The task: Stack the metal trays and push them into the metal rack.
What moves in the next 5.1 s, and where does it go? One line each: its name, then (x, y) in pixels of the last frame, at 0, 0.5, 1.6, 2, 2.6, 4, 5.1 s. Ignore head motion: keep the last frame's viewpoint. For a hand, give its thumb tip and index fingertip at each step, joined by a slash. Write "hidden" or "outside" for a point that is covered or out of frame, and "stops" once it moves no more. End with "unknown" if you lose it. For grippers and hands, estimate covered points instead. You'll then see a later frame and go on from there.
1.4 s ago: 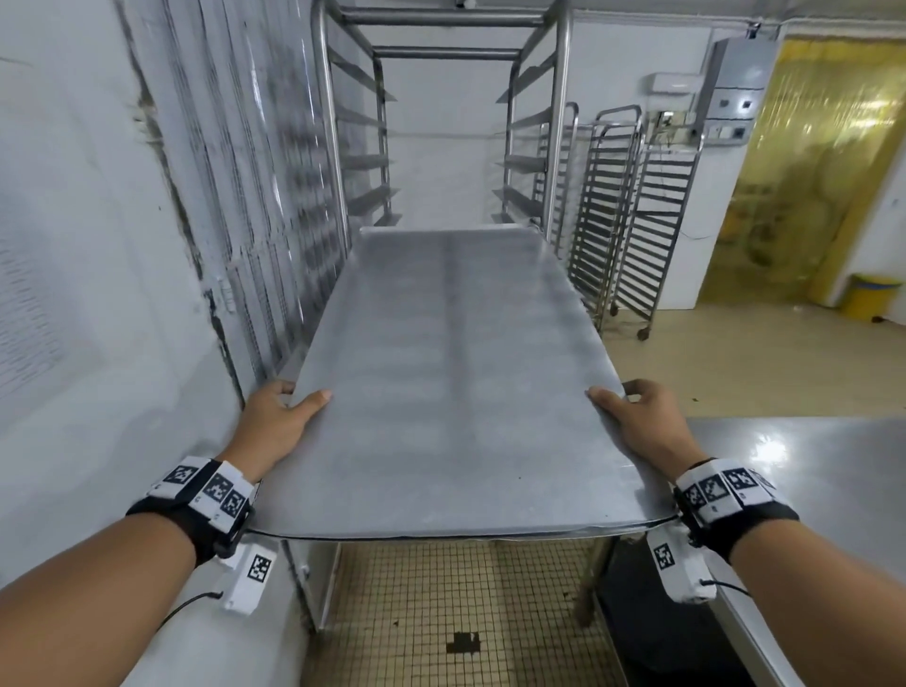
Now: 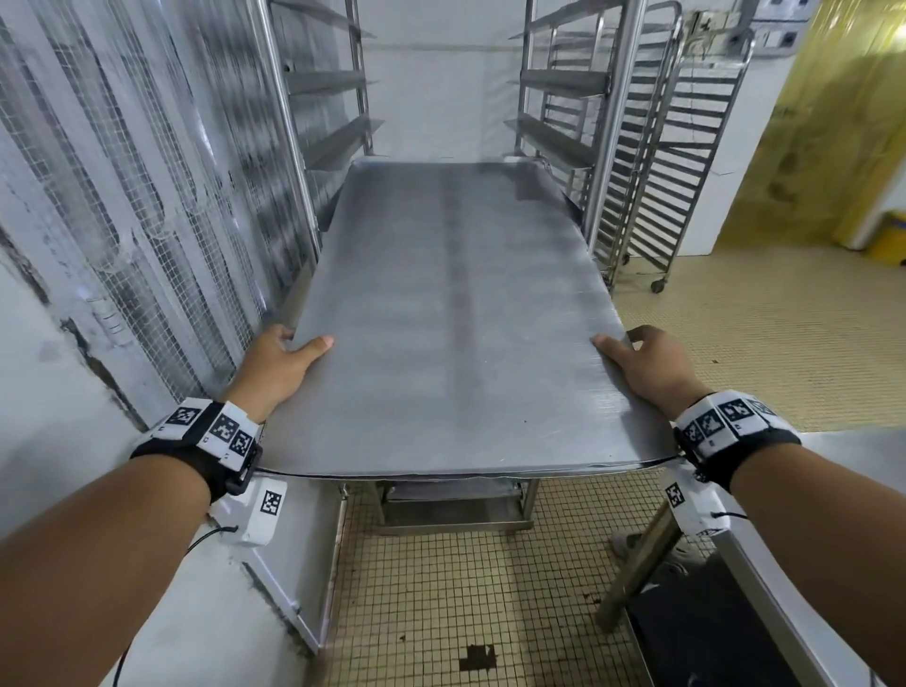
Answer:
stack of flat metal trays: (456, 295) (465, 244) (467, 230) (464, 219) (459, 207) (452, 163) (452, 153)
tall wheeled metal tray rack: (450, 234) (450, 234) (450, 234) (450, 234) (450, 234) (450, 234) (474, 70)
left hand: (334, 334)/(300, 336) (353, 281)/(334, 291) (451, 329)/(428, 313) (435, 306)/(420, 301) (435, 289)/(417, 285) (422, 221)/(410, 222) (307, 116)/(288, 131)
right hand: (598, 335)/(620, 345) (581, 270)/(597, 289) (482, 319)/(502, 323) (510, 300)/(515, 297) (506, 288)/(514, 281) (478, 220)/(486, 223) (604, 137)/(606, 159)

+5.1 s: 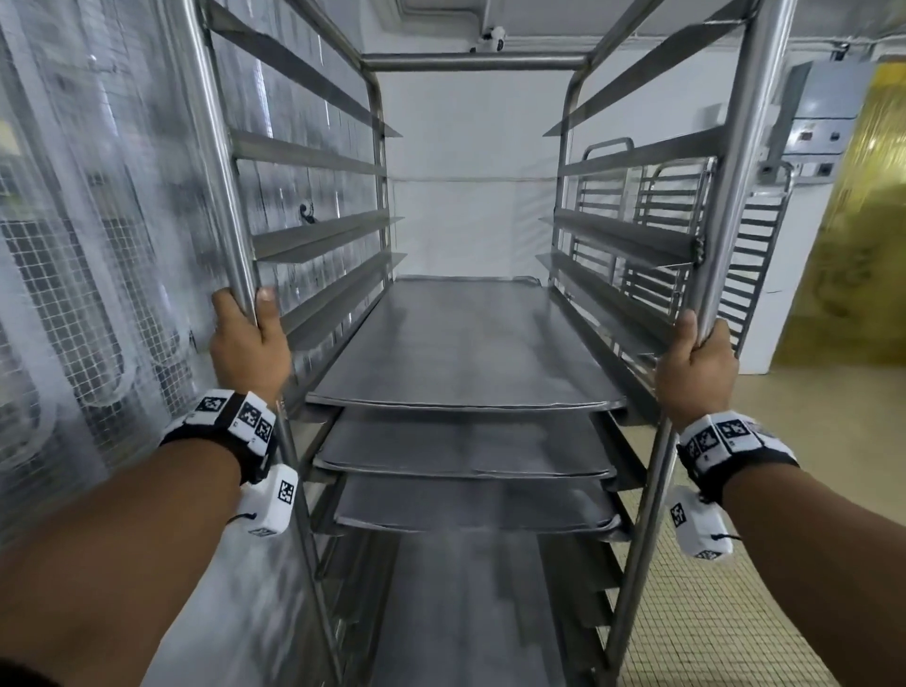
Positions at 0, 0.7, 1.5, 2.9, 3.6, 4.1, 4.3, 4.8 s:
stack of flat metal trays: (466, 333) (488, 295) (479, 263) (459, 234) (460, 226) (454, 222) stops
tall wheeled metal tray rack: (470, 375) (477, 352) (477, 323) (461, 283) (459, 271) (458, 265) stops
left hand: (262, 288)/(242, 301) (330, 265)/(311, 276) (379, 241)/(364, 248) (398, 222)/(387, 226) (408, 219)/(400, 221) stops
right hand: (693, 316)/(693, 339) (659, 281)/(661, 302) (599, 251)/(607, 267) (529, 230)/(535, 233) (517, 223)/(523, 229) (508, 220)/(513, 226) (502, 217)/(509, 224) (501, 218)/(505, 223)

